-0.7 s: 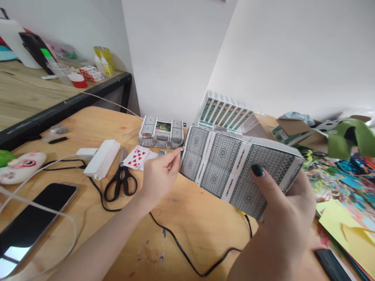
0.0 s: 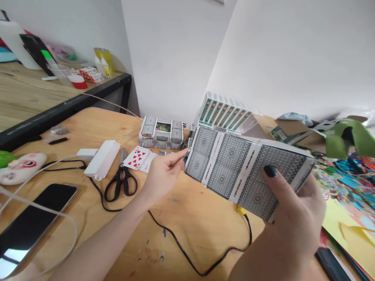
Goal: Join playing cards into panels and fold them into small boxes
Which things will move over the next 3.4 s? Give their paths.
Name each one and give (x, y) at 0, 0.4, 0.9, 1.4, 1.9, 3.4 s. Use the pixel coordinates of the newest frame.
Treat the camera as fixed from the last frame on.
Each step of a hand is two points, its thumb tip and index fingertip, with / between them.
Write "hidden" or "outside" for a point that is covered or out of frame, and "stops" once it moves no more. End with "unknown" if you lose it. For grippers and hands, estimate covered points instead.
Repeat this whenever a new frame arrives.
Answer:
left hand: (184, 161)/(190, 150) (186, 158)/(192, 147) (184, 160)/(193, 149) (187, 158)/(190, 147) (181, 160)/(185, 147) (190, 196)/(194, 164)
right hand: (266, 166)/(276, 158) (275, 166)/(284, 156) (266, 165)/(278, 157) (270, 165)/(281, 159) (262, 163)/(275, 158) unknown

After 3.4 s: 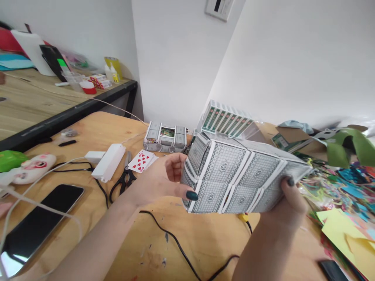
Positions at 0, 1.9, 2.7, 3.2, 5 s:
open box made of gray-backed playing cards: (240, 176) (185, 159) (187, 176) (191, 174) (195, 182)
eight of hearts playing card: (141, 162) (141, 162) (141, 162) (141, 162) (144, 153)
left hand: (197, 197)/(200, 168) (143, 159)/(144, 155) (195, 177)/(193, 174) (187, 152)/(206, 169) (145, 160)/(143, 155)

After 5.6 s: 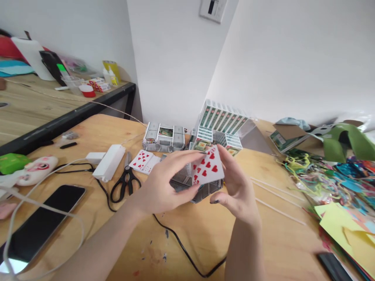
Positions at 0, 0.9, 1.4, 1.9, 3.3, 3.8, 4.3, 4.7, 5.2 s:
open box made of gray-backed playing cards: (196, 181) (183, 185) (185, 184) (180, 186) (186, 207) (194, 177) (204, 156) (209, 161) (211, 162)
eight of hearts playing card: (207, 167) (224, 170) (209, 164) (199, 162) (182, 141) (150, 126) (148, 131) (155, 140) (159, 144)
left hand: (198, 184)/(205, 157) (184, 165)/(182, 150) (183, 163)/(178, 146) (183, 159)/(178, 148) (180, 151)/(183, 160) (158, 136)/(171, 142) (162, 143)/(166, 153) (169, 144)/(168, 146) (172, 147)/(169, 147)
right hand: (212, 198)/(220, 148) (231, 170)/(229, 154) (210, 166)/(223, 154) (195, 166)/(219, 160) (232, 154)/(216, 152) unknown

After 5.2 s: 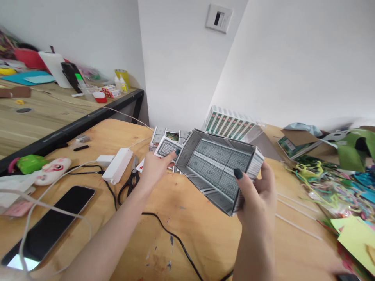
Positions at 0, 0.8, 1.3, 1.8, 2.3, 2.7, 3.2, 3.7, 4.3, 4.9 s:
open box made of gray-backed playing cards: (218, 168) (219, 169) (222, 168) (221, 168) (222, 168) (221, 167) (222, 168) (222, 168) (199, 187) (186, 217)
eight of hearts playing card: (168, 149) (167, 150) (169, 148) (167, 148) (167, 148) (168, 147) (174, 150) (170, 148) (164, 145) (189, 170)
left hand: (179, 152)/(176, 151) (181, 156)/(178, 153) (176, 147)/(176, 149) (180, 151)/(176, 148) (180, 151)/(175, 144) (178, 152)/(175, 157) (182, 156)/(175, 173) (182, 154)/(180, 152) (171, 153)/(168, 159) (185, 176)/(187, 169)
right hand: (237, 170)/(251, 154) (245, 170)/(251, 154) (249, 169)/(256, 157) (251, 169)/(254, 158) (252, 168)/(254, 159) (252, 168)/(255, 158) (247, 169)/(256, 155) (249, 169)/(255, 157) (242, 175)/(263, 157) (195, 175)/(193, 169)

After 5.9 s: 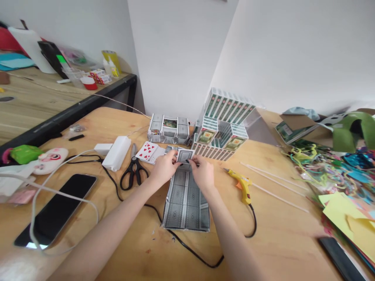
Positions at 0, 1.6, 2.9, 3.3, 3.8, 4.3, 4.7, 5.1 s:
open box made of gray-backed playing cards: (187, 198) (189, 200) (189, 200) (206, 182) (196, 176) (196, 169) (198, 169) (197, 172)
eight of hearts playing card: (185, 156) (181, 163) hidden (214, 158) (198, 142) (195, 146) (191, 146) (184, 148)
left hand: (179, 164)/(180, 157) (175, 162)/(178, 164) (184, 163)/(187, 167) (198, 162)/(203, 173) (188, 144)/(184, 150) (183, 150)/(194, 143) (191, 153)/(191, 139) (185, 156)/(186, 142)
right hand: (192, 160)/(190, 161) (187, 164)/(182, 166) (223, 163)/(222, 166) (239, 155)/(202, 156) (218, 215)/(205, 141) (189, 191)/(204, 141) (187, 185)/(199, 146) (179, 189)/(190, 149)

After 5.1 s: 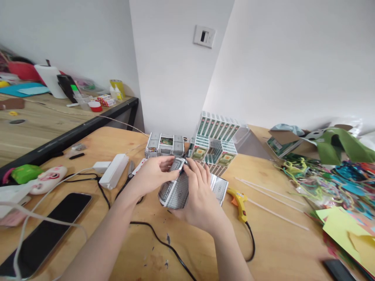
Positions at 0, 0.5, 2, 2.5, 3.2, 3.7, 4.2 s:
open box made of gray-backed playing cards: (190, 187) (186, 189) (202, 204) (201, 206) (181, 221) (185, 232) (186, 230)
eight of hearts playing card: (178, 165) (174, 165) (188, 174) (190, 172) (184, 178) hidden hidden
left hand: (179, 173)/(180, 159) (175, 171)/(178, 162) (186, 179)/(189, 170) (186, 176)/(189, 168) (185, 178)/(190, 176) (191, 183)/(194, 185) (206, 261)/(206, 213)
right hand: (173, 205)/(182, 165) (171, 196)/(183, 161) (194, 178)/(198, 168) (196, 176)/(198, 169) (191, 182)/(188, 182) (197, 186)/(191, 181) (201, 185)/(195, 187)

